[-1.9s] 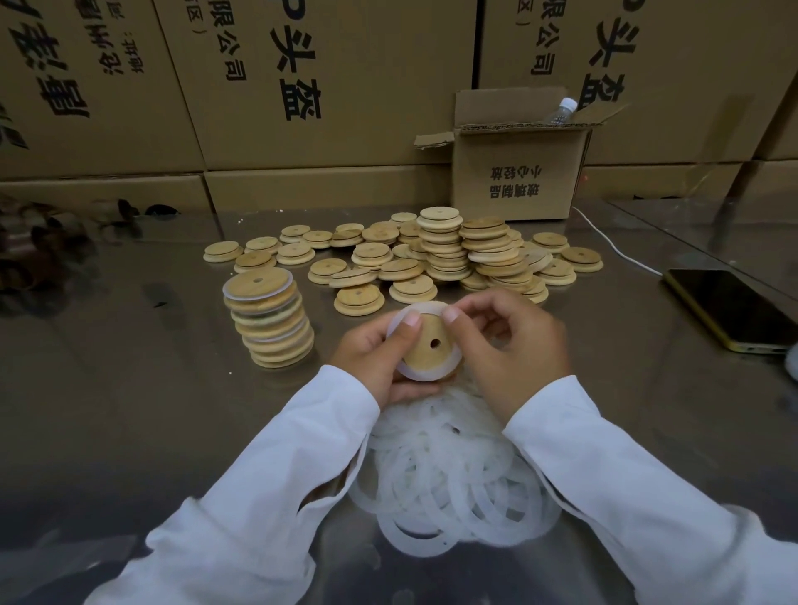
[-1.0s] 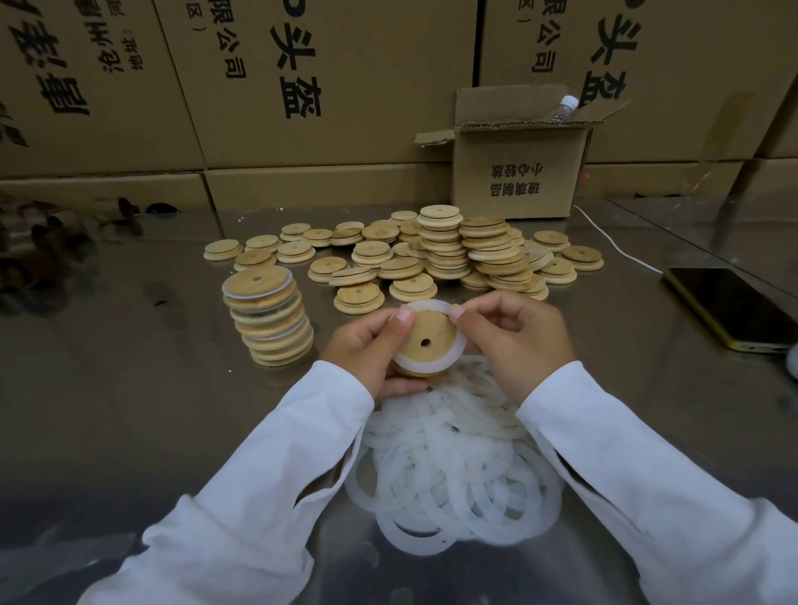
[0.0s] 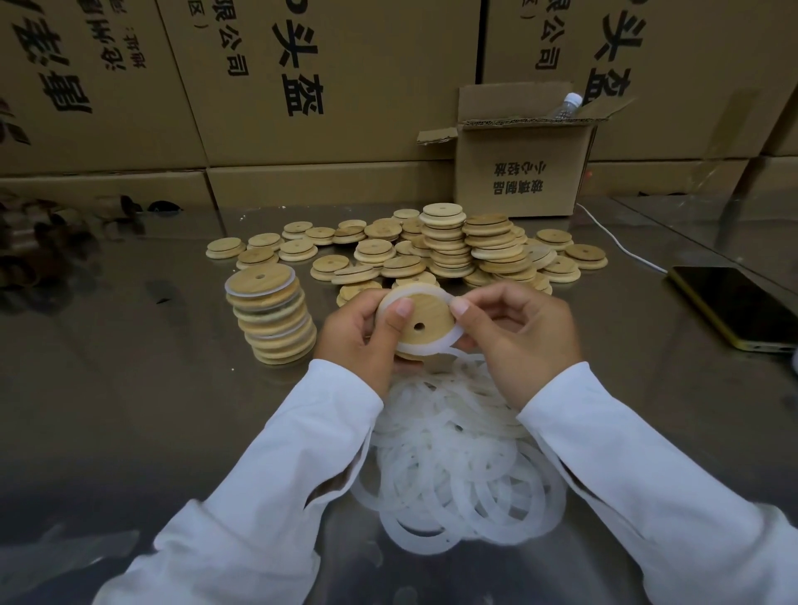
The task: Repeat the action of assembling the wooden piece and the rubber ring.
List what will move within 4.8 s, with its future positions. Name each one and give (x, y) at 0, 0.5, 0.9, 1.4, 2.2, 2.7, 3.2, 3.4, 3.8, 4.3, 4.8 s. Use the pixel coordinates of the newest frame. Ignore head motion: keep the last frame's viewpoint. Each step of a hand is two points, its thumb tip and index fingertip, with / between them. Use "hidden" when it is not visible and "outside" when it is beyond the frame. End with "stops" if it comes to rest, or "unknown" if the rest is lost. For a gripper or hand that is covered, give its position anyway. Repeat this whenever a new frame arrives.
round wooden lid with hole: (418, 323) (421, 318) (433, 313) (425, 346) (413, 325) (415, 326) (422, 349) (421, 347) (417, 339) (413, 337) (427, 335)
translucent white rubber ring: (421, 319) (423, 314) (433, 310) (425, 346) (414, 326) (415, 328) (422, 349) (421, 347) (418, 338) (413, 337) (429, 335)
left hand: (404, 296)/(419, 293) (398, 292)/(422, 296) (411, 303)/(428, 298) (425, 324)/(433, 311) (404, 308)/(416, 296) (413, 310)/(414, 303) (435, 344)/(435, 316) (435, 326)/(438, 313) (426, 324)/(433, 307) (420, 325)/(426, 307) (425, 329)/(424, 307)
right hand: (451, 302)/(453, 304) (447, 300)/(449, 298) (464, 298)/(465, 298) (444, 313)/(444, 315) (444, 304)/(444, 312) (436, 309)/(455, 300) (438, 319)/(442, 322) (438, 320)/(442, 322) (447, 309)/(449, 321) (432, 316)/(442, 300) (456, 309)/(458, 318)

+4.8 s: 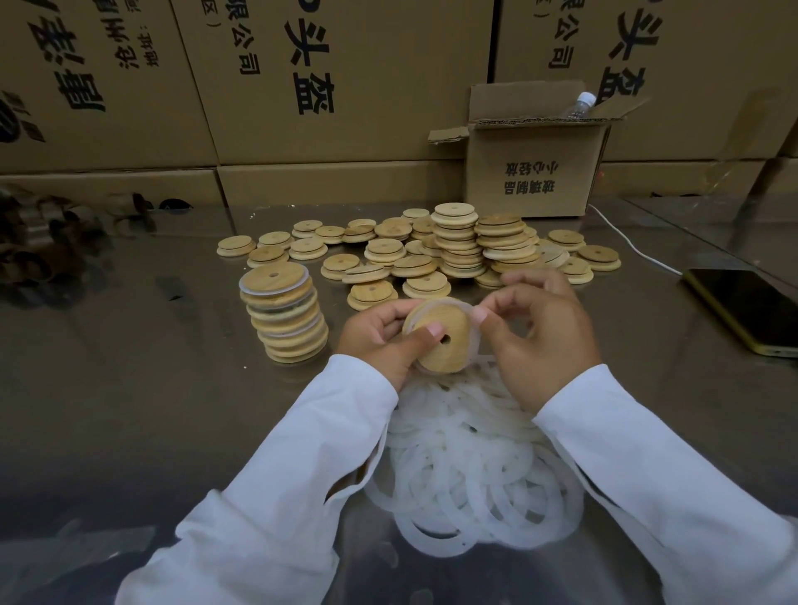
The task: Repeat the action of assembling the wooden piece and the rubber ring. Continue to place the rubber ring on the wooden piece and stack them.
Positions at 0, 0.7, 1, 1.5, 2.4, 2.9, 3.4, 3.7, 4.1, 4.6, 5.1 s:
round wooden lid with hole: (441, 336) (434, 328) (439, 327) (446, 344) (435, 328) (347, 352) (345, 361) (352, 367) (342, 370) (330, 344) (327, 328)
translucent white rubber ring: (443, 336) (436, 328) (442, 327) (448, 344) (435, 329) (347, 355) (317, 334) stops
left hand: (439, 329)/(439, 307) (434, 319)/(430, 298) (433, 326)/(430, 302) (442, 321)/(447, 310) (414, 312)/(420, 304) (333, 319)/(319, 339) (300, 343)/(286, 342) (370, 366)/(377, 341) (351, 368)/(365, 357) (333, 344)/(349, 336) (335, 326)/(344, 301)
right hand: (470, 310)/(473, 319) (460, 311)/(464, 314) (468, 310)/(469, 317) (468, 310)/(473, 320) (469, 309)/(464, 302) (474, 313)/(465, 301) (483, 314)/(476, 301) (487, 317)/(479, 303) (475, 316)/(465, 304) (431, 292)/(432, 279) (401, 285)/(432, 276)

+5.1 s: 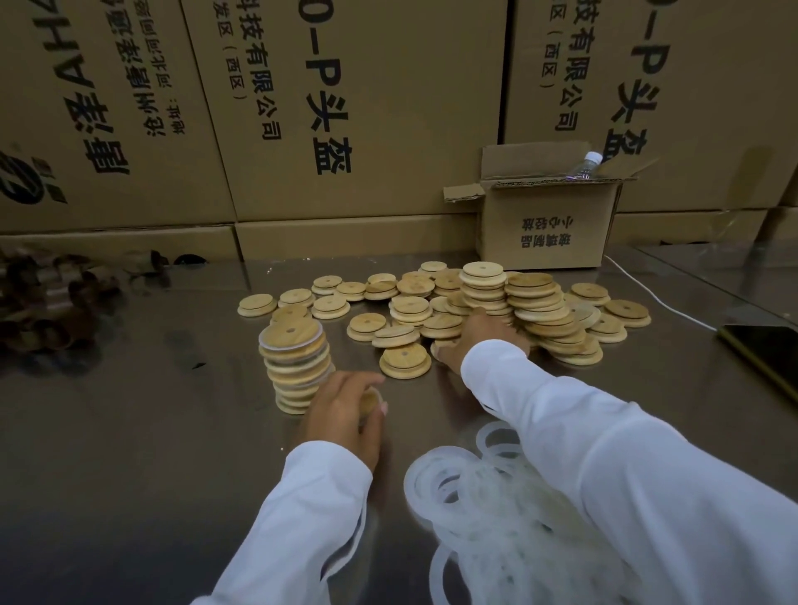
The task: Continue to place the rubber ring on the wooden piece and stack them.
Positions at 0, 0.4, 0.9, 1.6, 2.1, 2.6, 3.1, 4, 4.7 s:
round wooden lid with hole: (454, 351) (454, 361) (498, 382) (468, 400) (531, 424) (533, 424) (525, 423) (536, 408) (524, 431)
translucent white rubber ring: hidden hidden hidden hidden (529, 423) (526, 418) (519, 419) (529, 404) (518, 425)
left hand: (375, 400)/(383, 372) (376, 391)/(386, 366) (492, 352)/(496, 365) (460, 383)/(462, 376) (489, 382)/(514, 389) (501, 394)/(523, 386) (490, 392)/(515, 387) (502, 383)/(524, 375) (508, 404)/(517, 392)
right hand: (433, 347)/(464, 337) (442, 358)/(464, 330) (497, 431)/(515, 343) (542, 433)/(548, 441) (536, 387)/(543, 387) (538, 385)/(544, 384) (537, 385)/(540, 393) (543, 377)/(555, 375) (535, 392)/(540, 400)

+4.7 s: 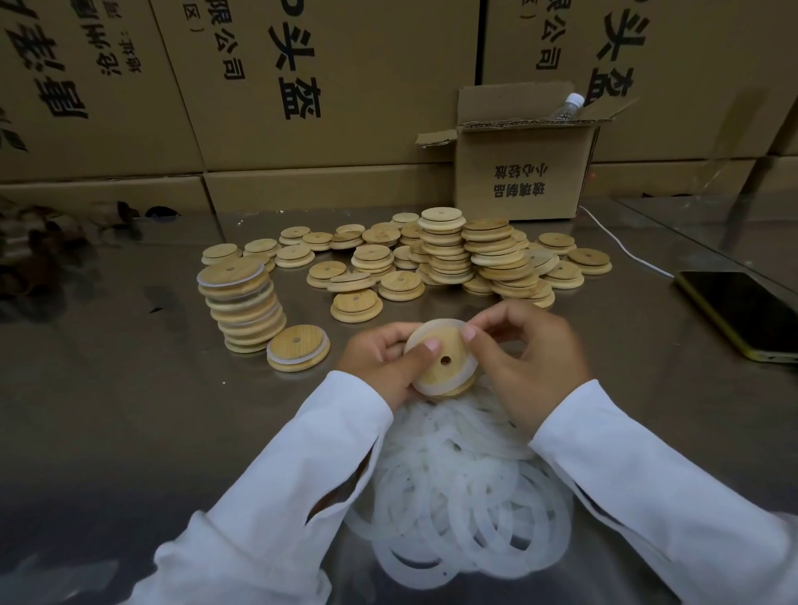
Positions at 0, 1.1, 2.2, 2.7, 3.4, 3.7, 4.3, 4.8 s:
round wooden lid with hole: (443, 359) (439, 332) (448, 351) (443, 341) (455, 347) (451, 346) (448, 339) (447, 330)
translucent white rubber ring: (443, 357) (439, 331) (451, 352) (445, 343) (456, 348) (453, 347) (449, 340) (447, 331)
left hand: (437, 338)/(445, 326) (442, 318)/(435, 307) (433, 334)/(450, 320) (418, 326)/(437, 306) (428, 336)/(443, 323) (423, 332)/(439, 318) (425, 330)/(436, 316) (419, 317)/(433, 310)
right hand: (462, 325)/(463, 332) (466, 314)/(472, 318) (462, 321)/(469, 327) (464, 313)/(470, 320) (476, 316)/(478, 321) stops

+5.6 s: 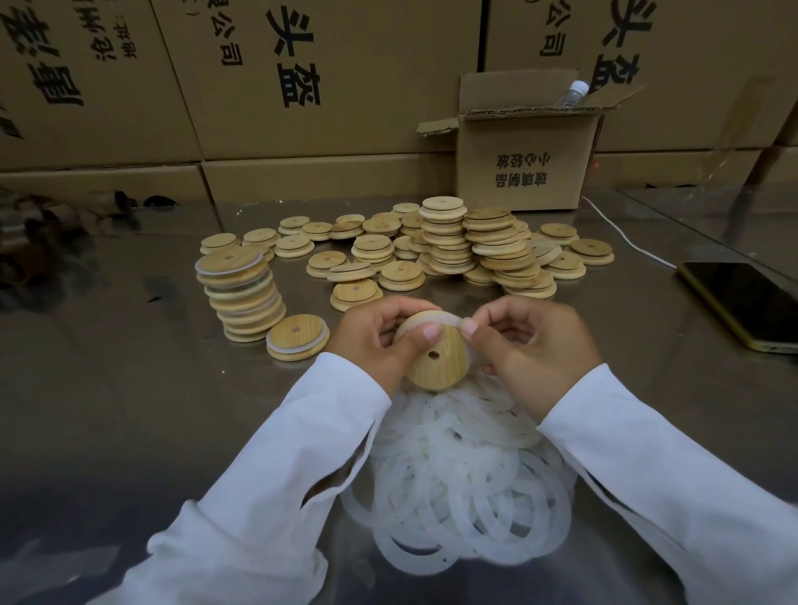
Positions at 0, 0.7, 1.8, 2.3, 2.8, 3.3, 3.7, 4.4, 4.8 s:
round wooden lid with hole: (433, 351) (425, 342) (428, 351) (429, 348) (431, 347) (436, 349) (432, 351) (396, 319) (305, 313)
translucent white rubber ring: (435, 349) (431, 342) (432, 351) (432, 349) (435, 348) (439, 351) (434, 352) (395, 321) (305, 317)
left hand: (438, 324)/(449, 308) (429, 312)/(440, 297) (434, 321)/(443, 310) (426, 315)/(440, 305) (428, 314)/(443, 303) (433, 318)/(444, 306) (432, 318)/(442, 306) (387, 289)/(390, 281) (288, 287)/(281, 288)
right hand: (459, 318)/(462, 330) (460, 313)/(465, 324) (455, 323)/(464, 333) (452, 321)/(459, 330) (454, 319)/(463, 328) (460, 319)/(465, 333) (455, 321)/(461, 335) (468, 307)/(465, 303) (465, 323)/(459, 322)

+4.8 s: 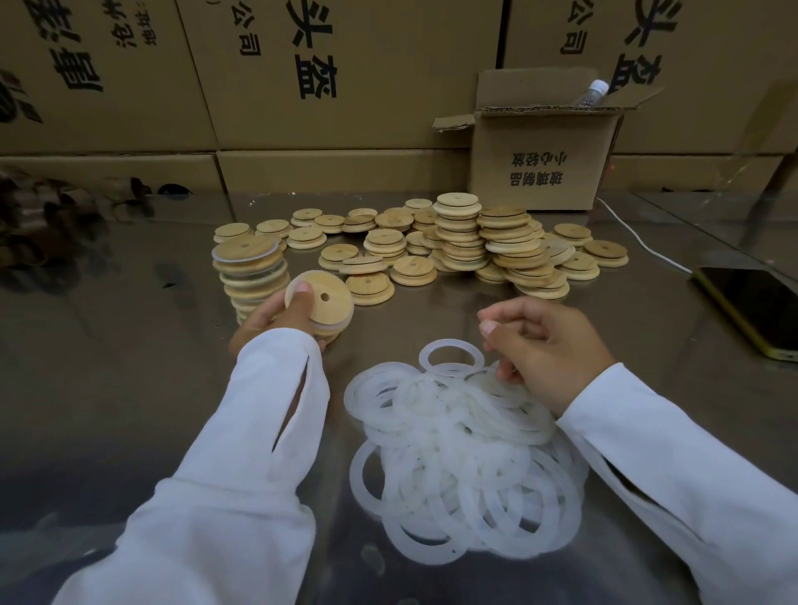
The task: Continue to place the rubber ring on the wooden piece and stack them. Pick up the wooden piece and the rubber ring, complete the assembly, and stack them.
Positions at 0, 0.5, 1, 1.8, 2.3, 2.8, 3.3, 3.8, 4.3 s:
round wooden lid with hole: (369, 288) (369, 288) (369, 288) (394, 272) (405, 305) (410, 306) (404, 306) (441, 324) (443, 321)
translucent white rubber ring: (451, 357) (451, 357) (451, 357) (451, 357) (451, 357) (450, 358) (445, 299) (444, 322) (443, 318)
left hand: (303, 277)/(295, 278) (307, 295)/(298, 307) (299, 291)/(278, 293) (341, 285)/(338, 288) (415, 283)/(422, 286) (415, 290)/(413, 280) (386, 265)/(396, 279) (439, 303)/(449, 301) (432, 294)/(450, 290)
right hand: (479, 319)/(473, 317) (484, 318)/(479, 313) (369, 286)/(369, 286) (374, 293)/(406, 246) (443, 319)/(453, 300) (464, 348)/(465, 355) (468, 280)/(477, 274) (460, 290)/(466, 290) (464, 287)/(467, 291)

